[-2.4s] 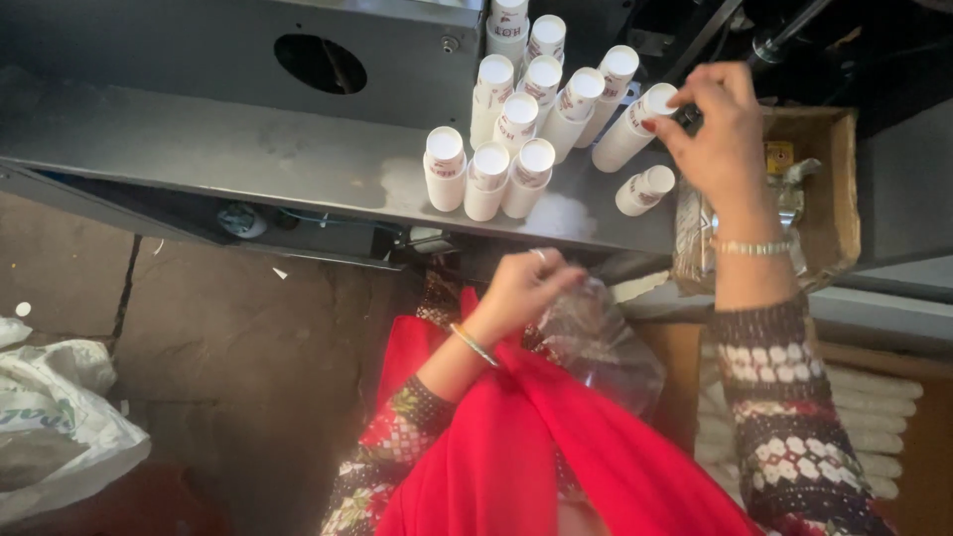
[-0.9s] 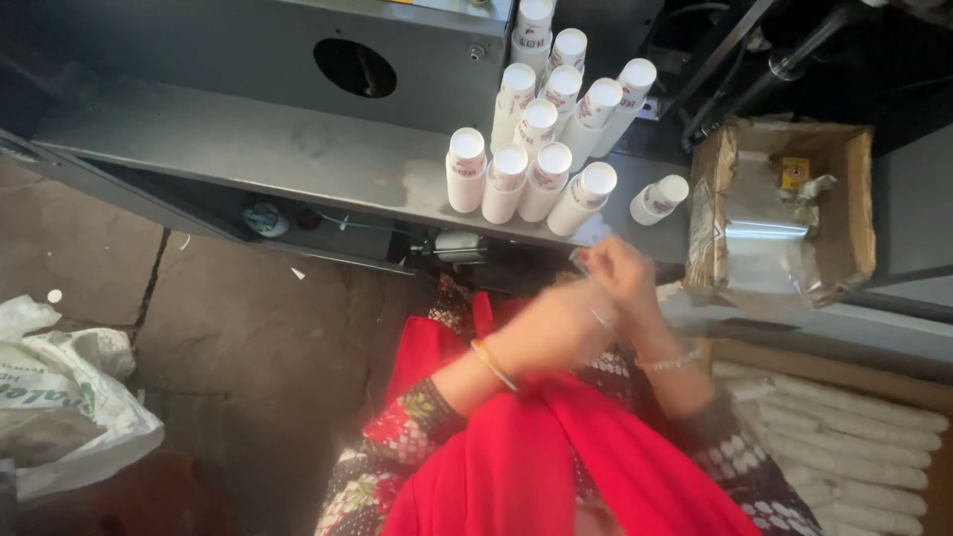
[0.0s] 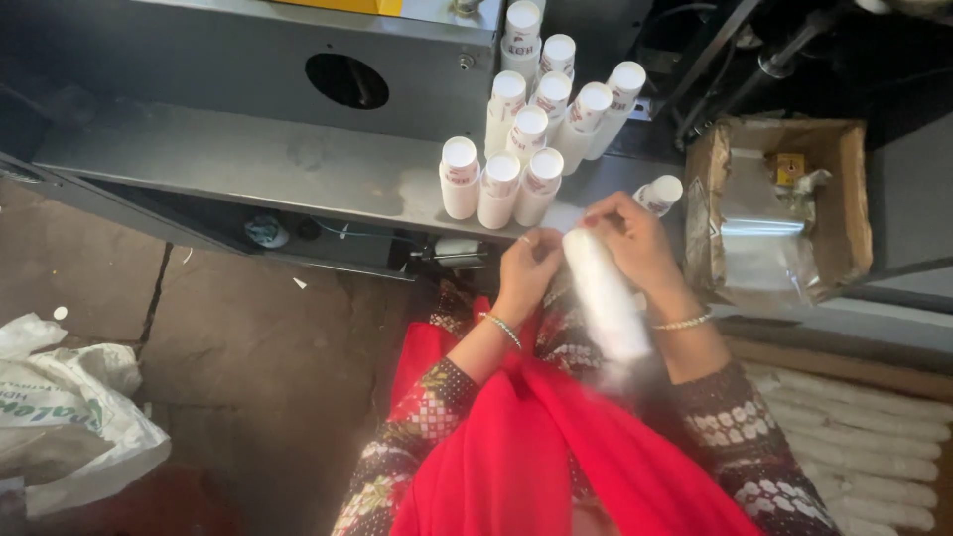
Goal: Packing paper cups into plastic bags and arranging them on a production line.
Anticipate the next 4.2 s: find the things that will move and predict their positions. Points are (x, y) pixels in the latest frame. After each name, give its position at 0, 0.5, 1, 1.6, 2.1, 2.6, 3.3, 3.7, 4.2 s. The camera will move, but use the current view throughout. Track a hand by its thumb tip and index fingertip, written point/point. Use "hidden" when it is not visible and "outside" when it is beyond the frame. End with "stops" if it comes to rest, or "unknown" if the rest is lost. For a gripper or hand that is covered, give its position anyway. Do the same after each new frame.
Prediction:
stack of paper cups: (603, 292) (604, 349) (782, 372) hidden hidden hidden hidden hidden hidden
stack of paper cups: (581, 124) (581, 124) (581, 124) (581, 124) (581, 124) (583, 125) (579, 204) stops
clear plastic bag: (614, 320) (610, 328) (782, 372) hidden hidden hidden hidden hidden hidden
clear plastic bag: hidden hidden hidden (763, 239) (676, 292) (589, 325) (583, 322) (590, 318) (609, 337)
left hand: (560, 252)/(558, 238) (617, 331)/(623, 289) (600, 274)/(604, 274) (599, 277)/(599, 280) (629, 263)/(632, 250) (586, 287)/(575, 292) (576, 297)/(578, 284) (571, 291)/(588, 268) (586, 302)/(577, 306)
right hand: (588, 227)/(587, 222) (660, 246)/(665, 241) (745, 287)/(745, 286) (778, 179)/(773, 177) (702, 273)/(700, 276) (601, 117)/(611, 99) (595, 214)/(606, 182) (589, 302)/(591, 293) (591, 285)/(594, 287)

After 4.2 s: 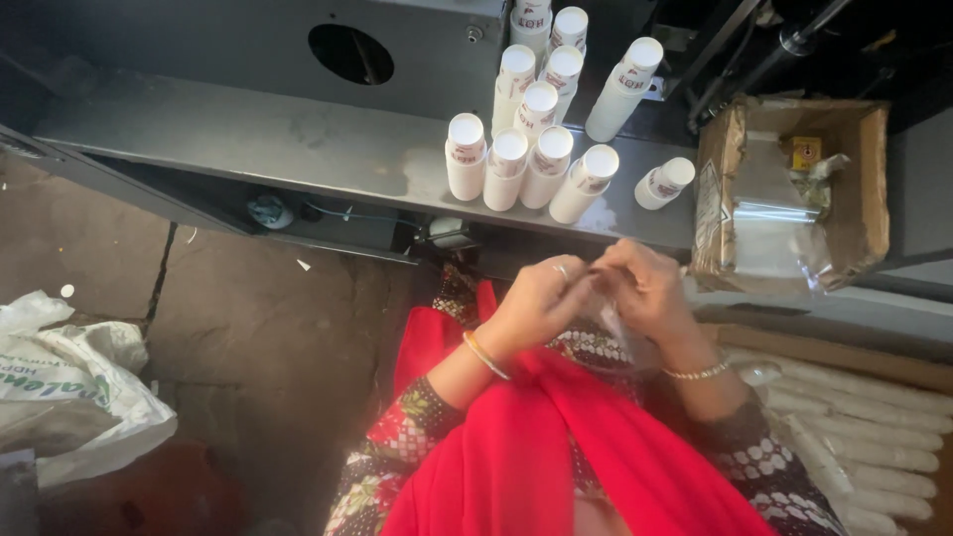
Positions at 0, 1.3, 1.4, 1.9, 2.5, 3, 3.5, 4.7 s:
stack of paper cups: (584, 183) (608, 338) (612, 328) (723, 342) hidden hidden hidden hidden
stack of paper cups: (624, 89) (624, 89) (624, 89) (624, 89) (624, 89) (624, 89) (624, 89) (588, 193)
clear plastic bag: (614, 320) (608, 325) (615, 323) (726, 342) hidden hidden hidden hidden
clear plastic bag: hidden hidden hidden hidden (768, 230) (692, 274) (582, 317) (571, 292)
left hand: (591, 284)/(581, 289) (594, 224)/(596, 219) (608, 259)/(616, 251) (639, 282)/(637, 278) (605, 255)/(606, 258) (631, 237)/(640, 247) (570, 260)/(553, 270) (562, 279)/(560, 275)
right hand: (596, 267)/(600, 269) (601, 249)/(600, 245) (628, 245)/(629, 242) (709, 327)/(729, 318) (759, 186)/(758, 174) (745, 272)/(739, 272) (580, 180)/(592, 166) (604, 201)/(626, 178)

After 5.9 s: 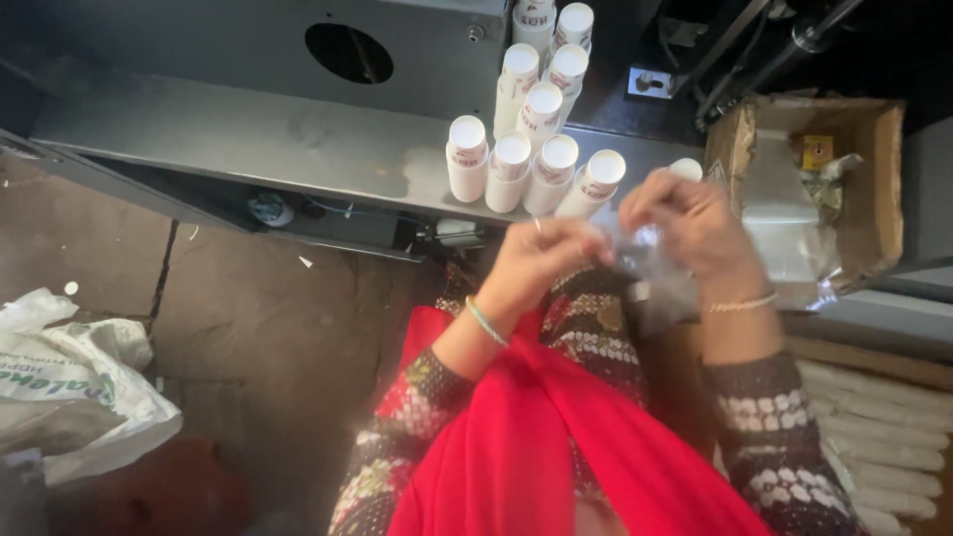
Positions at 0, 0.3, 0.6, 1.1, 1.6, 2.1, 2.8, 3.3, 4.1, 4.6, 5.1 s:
stack of paper cups: (593, 185) (596, 189) (587, 275) (616, 322) (802, 366) hidden hidden hidden hidden hidden hidden
stack of paper cups: (551, 174) (551, 174) (551, 174) (551, 174) (551, 174) (551, 174) (551, 174) (551, 174) (551, 174) (570, 267) (602, 333)
clear plastic bag: (649, 271) (607, 199) (594, 305) (629, 302) (804, 366) hidden hidden hidden hidden hidden hidden
clear plastic bag: hidden hidden hidden hidden hidden (778, 236) (668, 316) (699, 319) (624, 126) (580, 290) (616, 313)
left hand: (587, 245)/(596, 246) (563, 198)/(564, 194) (562, 233)/(559, 233) (626, 308)/(628, 264) (621, 267)/(623, 266) (607, 265)/(608, 267) (643, 266)/(637, 274) (580, 250)/(591, 247) (524, 182)/(529, 176) (539, 226)/(537, 219) (621, 306)/(625, 273)
right hand: (637, 209)/(637, 220) (604, 158)/(601, 158) (597, 212)/(597, 208) (675, 233)/(682, 226) (772, 312)/(771, 311) (781, 189)/(778, 178) (713, 309)/(704, 315) (645, 265)/(639, 265) (602, 137)/(603, 129) (575, 211)/(571, 197) (661, 238)/(667, 233)

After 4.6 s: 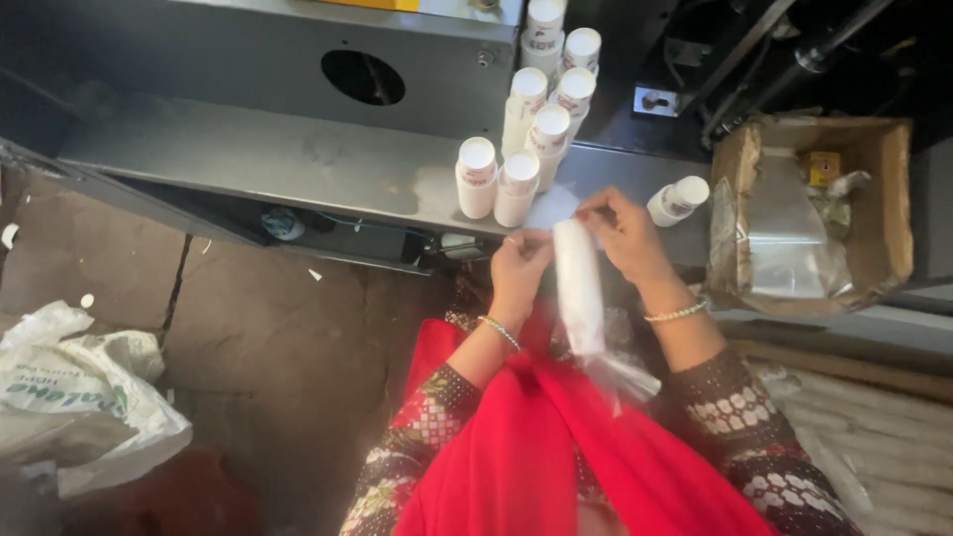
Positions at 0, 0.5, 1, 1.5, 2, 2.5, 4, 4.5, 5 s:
stack of paper cups: (578, 286) (614, 356) (821, 400) hidden hidden hidden hidden hidden hidden
clear plastic bag: (588, 310) (627, 337) (828, 398) hidden hidden hidden hidden hidden hidden
clear plastic bag: hidden hidden hidden (799, 233) (707, 297) (618, 309) (607, 346) (611, 345) (595, 205)
left hand: (546, 246)/(544, 238) (632, 329)/(634, 295) (652, 278)/(651, 280) (637, 271)/(635, 275) (673, 288)/(671, 267) (538, 244)/(553, 242) (586, 292)/(604, 262) (605, 315)/(594, 312) (549, 203)/(555, 202)
right hand: (582, 231)/(579, 218) (671, 264)/(678, 259) (797, 283)/(798, 284) (803, 195)/(798, 187) (735, 285)/(743, 278) (669, 281)/(673, 279) (627, 301)/(624, 292) (595, 277)/(599, 279) (585, 162)/(586, 160)

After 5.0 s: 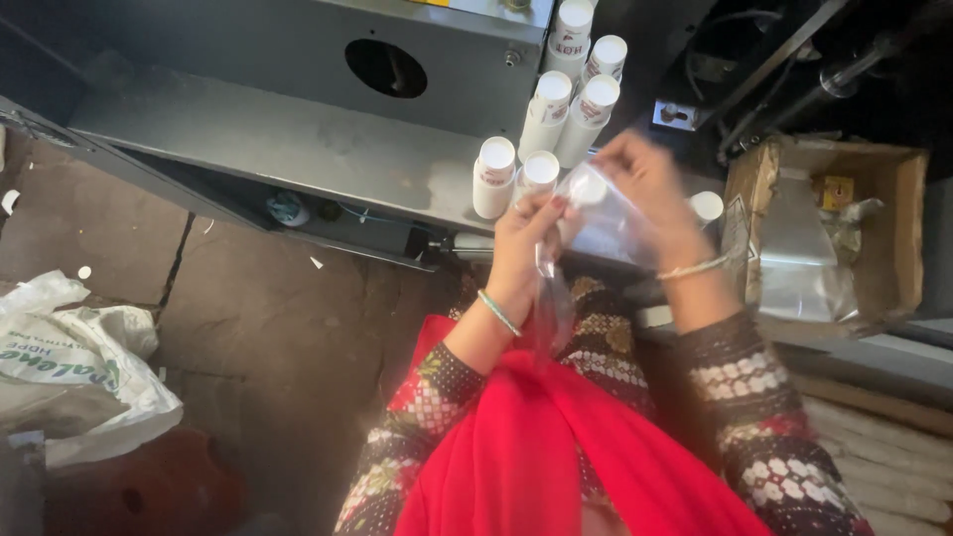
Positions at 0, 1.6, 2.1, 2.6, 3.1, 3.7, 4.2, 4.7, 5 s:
long stack of paper cups: hidden hidden hidden outside (664, 213) (638, 191) (615, 170) (614, 168) (610, 163)
clear plastic bag: (552, 305) (612, 290) (578, 274) (583, 263) (545, 300) (544, 303) (542, 305) (546, 302) (553, 298)
left hand: (557, 207)/(563, 207) (663, 235)/(659, 245) (624, 201)/(617, 211) (617, 169)/(629, 182) (581, 227)/(568, 221) (595, 238)/(586, 213) (568, 216)/(560, 224) (572, 206)/(573, 226) (571, 201)/(574, 227)
right hand: (597, 170)/(598, 168) outside unknown

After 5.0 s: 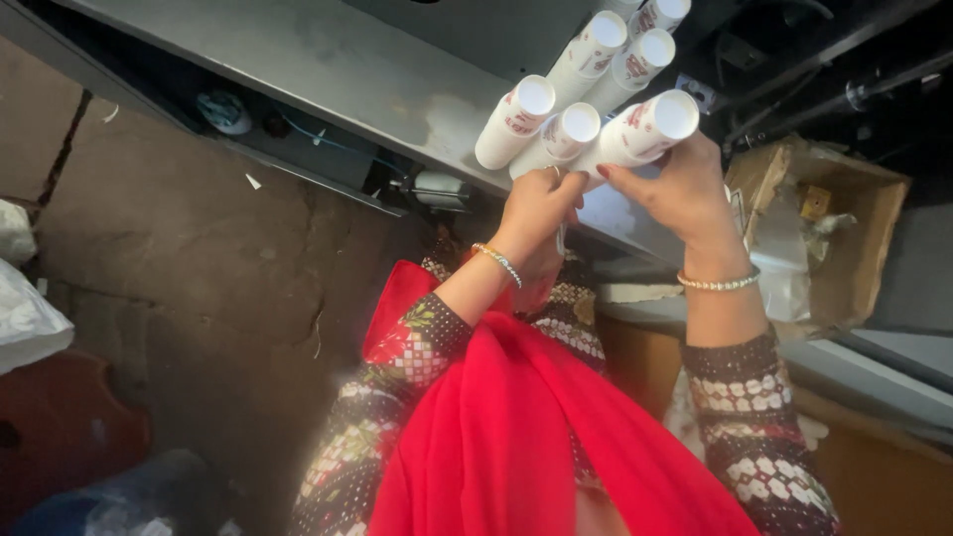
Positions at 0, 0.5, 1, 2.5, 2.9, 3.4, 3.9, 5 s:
long stack of paper cups: (631, 140) (750, 184) (647, 185) (641, 181) (641, 181) (641, 181) (606, 212) (749, 411)
short stack of paper cups: (698, 187) (698, 187) (608, 205) (610, 202) (610, 202) (610, 202) (584, 218) hidden
clear plastic bag: (542, 275) (536, 281) (541, 284) (636, 306) (634, 298) (635, 279) (606, 212) (746, 410)
left hand: (582, 175)/(576, 203) (578, 208)/(557, 233) (585, 218)/(565, 235) (603, 244)/(610, 234) (603, 246)/(607, 255) (620, 283)/(615, 282) (562, 220)/(563, 218) (643, 271)/(639, 268)
right hand: (605, 166)/(632, 119) (706, 204)/(742, 179) (612, 205)/(652, 178) (659, 282)/(646, 266) (678, 256)/(656, 262) (632, 231)/(636, 232) (614, 210)/(618, 192) (749, 322)/(745, 321)

